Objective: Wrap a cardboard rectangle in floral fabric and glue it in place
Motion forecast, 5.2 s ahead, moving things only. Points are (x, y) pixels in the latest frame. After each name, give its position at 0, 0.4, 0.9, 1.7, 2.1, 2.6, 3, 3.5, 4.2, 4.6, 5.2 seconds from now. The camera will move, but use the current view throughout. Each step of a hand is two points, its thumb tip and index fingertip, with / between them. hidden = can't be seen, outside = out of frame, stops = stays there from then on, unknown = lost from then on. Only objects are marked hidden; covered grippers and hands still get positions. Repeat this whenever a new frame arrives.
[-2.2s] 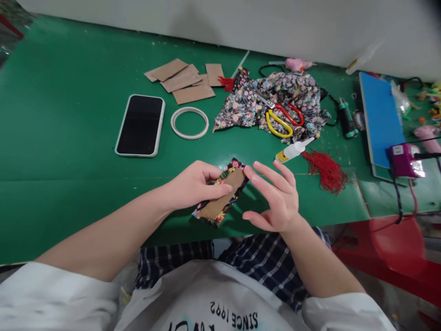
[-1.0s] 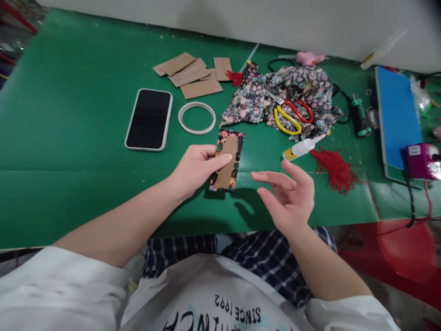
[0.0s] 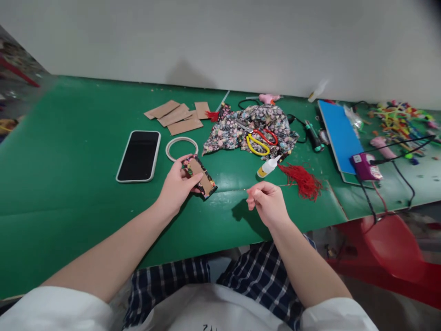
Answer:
cardboard rectangle wrapped in floral fabric: (200, 177) (209, 191) (209, 191) (214, 204) (213, 205) (213, 205) (212, 205) (214, 206) (219, 201) stops
white glue bottle with yellow label: (268, 166) (268, 166) (268, 166) (255, 187) (243, 200) (240, 198) (238, 196) (233, 186) (234, 188) (240, 200) (265, 176)
left hand: (204, 173)/(193, 158) (212, 201)/(192, 173) (204, 188)/(205, 177) (215, 216)/(219, 199) (215, 215)/(220, 200) (216, 216)/(220, 203) (215, 215)/(218, 204) (215, 216)/(217, 203) (224, 217)/(225, 204) stops
right hand: (248, 190)/(250, 193) (280, 182)/(281, 181) (286, 173)/(288, 167) (252, 196)/(253, 177) (241, 206)/(243, 186) (239, 203)/(242, 185) (236, 198)/(242, 191) (231, 187)/(240, 187) (232, 191)/(242, 188) (239, 205)/(240, 187) (260, 179)/(266, 168)

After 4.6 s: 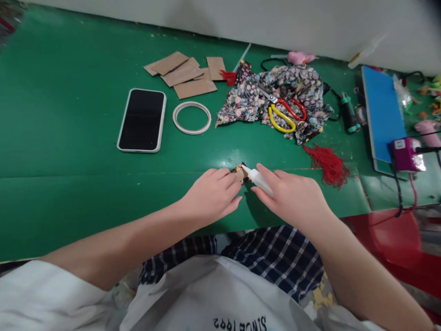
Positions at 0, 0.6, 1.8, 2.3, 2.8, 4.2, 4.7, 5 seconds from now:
cardboard rectangle wrapped in floral fabric: (235, 180) (237, 179) (243, 186) stops
white glue bottle with yellow label: (260, 181) (292, 156) (281, 167) (271, 169) (266, 167) (300, 143) (271, 169) (270, 171)
left hand: (241, 197)/(237, 187) (240, 195)/(239, 185) (246, 205)/(247, 193) (245, 205)/(245, 194) (246, 204)/(246, 194) (245, 199)/(251, 188) (246, 202)/(246, 193) (246, 202)/(247, 192)
right hand: (258, 187)/(260, 167) (285, 159)/(293, 146) (280, 166)/(280, 162) (260, 168)/(268, 164) (251, 167)/(262, 165) (299, 154)/(294, 144) (266, 177)/(262, 163) (268, 178)/(264, 163)

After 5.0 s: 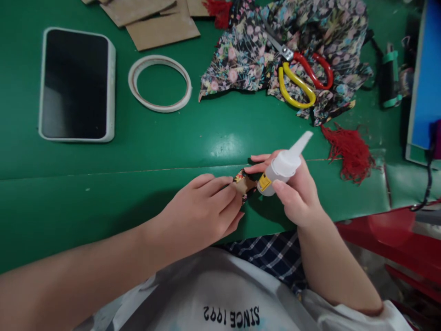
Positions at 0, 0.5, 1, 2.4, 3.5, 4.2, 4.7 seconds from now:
white glue bottle with yellow label: (278, 172) (321, 194) (298, 186) (291, 183) (275, 162) (309, 151) (312, 129)
right hand: (274, 181)/(269, 157) (303, 194)/(313, 182) (281, 179)/(289, 176) (284, 173)/(288, 170) (250, 157)/(266, 161) (316, 131)/(301, 142) (291, 142)/(310, 119)

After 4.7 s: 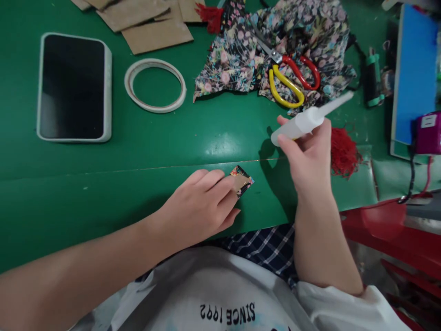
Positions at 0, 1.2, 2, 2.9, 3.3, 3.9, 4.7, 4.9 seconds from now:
white glue bottle with yellow label: (298, 126) (286, 132) (290, 125) stops
left hand: (236, 207)/(235, 192) (238, 210)/(242, 189) (235, 211)/(237, 191) (233, 210)/(236, 194) (233, 212)/(236, 193) (235, 218)/(237, 191) (239, 233)/(238, 188) (238, 232)/(238, 188)
right hand: (280, 139)/(297, 117) (265, 145)/(282, 129) (271, 135)/(284, 120) (260, 186)/(242, 171) (258, 196)/(246, 177) (267, 204)/(263, 171) (261, 208)/(261, 175) (261, 209)/(259, 176)

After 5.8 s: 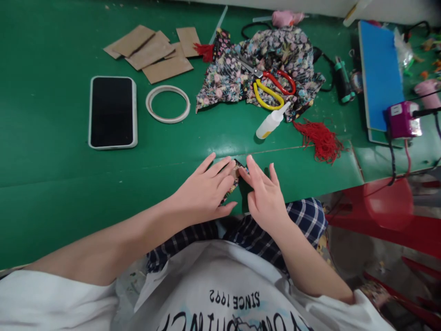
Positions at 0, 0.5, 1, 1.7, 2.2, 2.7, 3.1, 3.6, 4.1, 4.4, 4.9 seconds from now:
left hand: (234, 202)/(234, 178) (234, 201)/(234, 179) (233, 197)/(234, 180) (233, 195)/(236, 178) (233, 195)/(236, 178) (232, 195)/(235, 179) (232, 194)/(235, 178) (237, 193)/(232, 173) (233, 198)/(234, 173) (237, 203)/(234, 178) (236, 203)/(231, 181)
right hand: (255, 190)/(251, 156) (257, 189)/(257, 153) (257, 191)/(255, 159) (258, 188)/(257, 156) (256, 189)/(257, 155) (254, 190)/(253, 157) (254, 189)/(250, 156) (258, 185)/(260, 144) (231, 189)/(217, 160) (251, 184)/(242, 145) (250, 181)/(240, 146)

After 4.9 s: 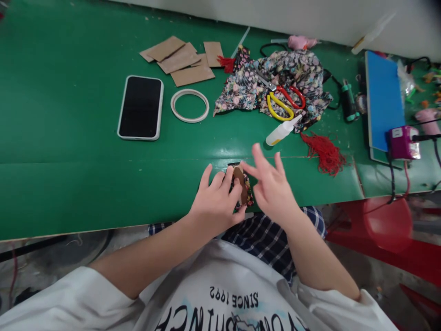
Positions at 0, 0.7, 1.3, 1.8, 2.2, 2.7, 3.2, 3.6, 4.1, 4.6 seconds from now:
right hand: (259, 182)/(257, 148) (255, 185)/(245, 155) (257, 190)/(246, 156) (257, 187)/(248, 152) (256, 187)/(244, 154) (256, 188)/(240, 158) (259, 187)/(241, 161) (256, 185)/(238, 161) (256, 184)/(238, 160) (258, 189)/(240, 164)

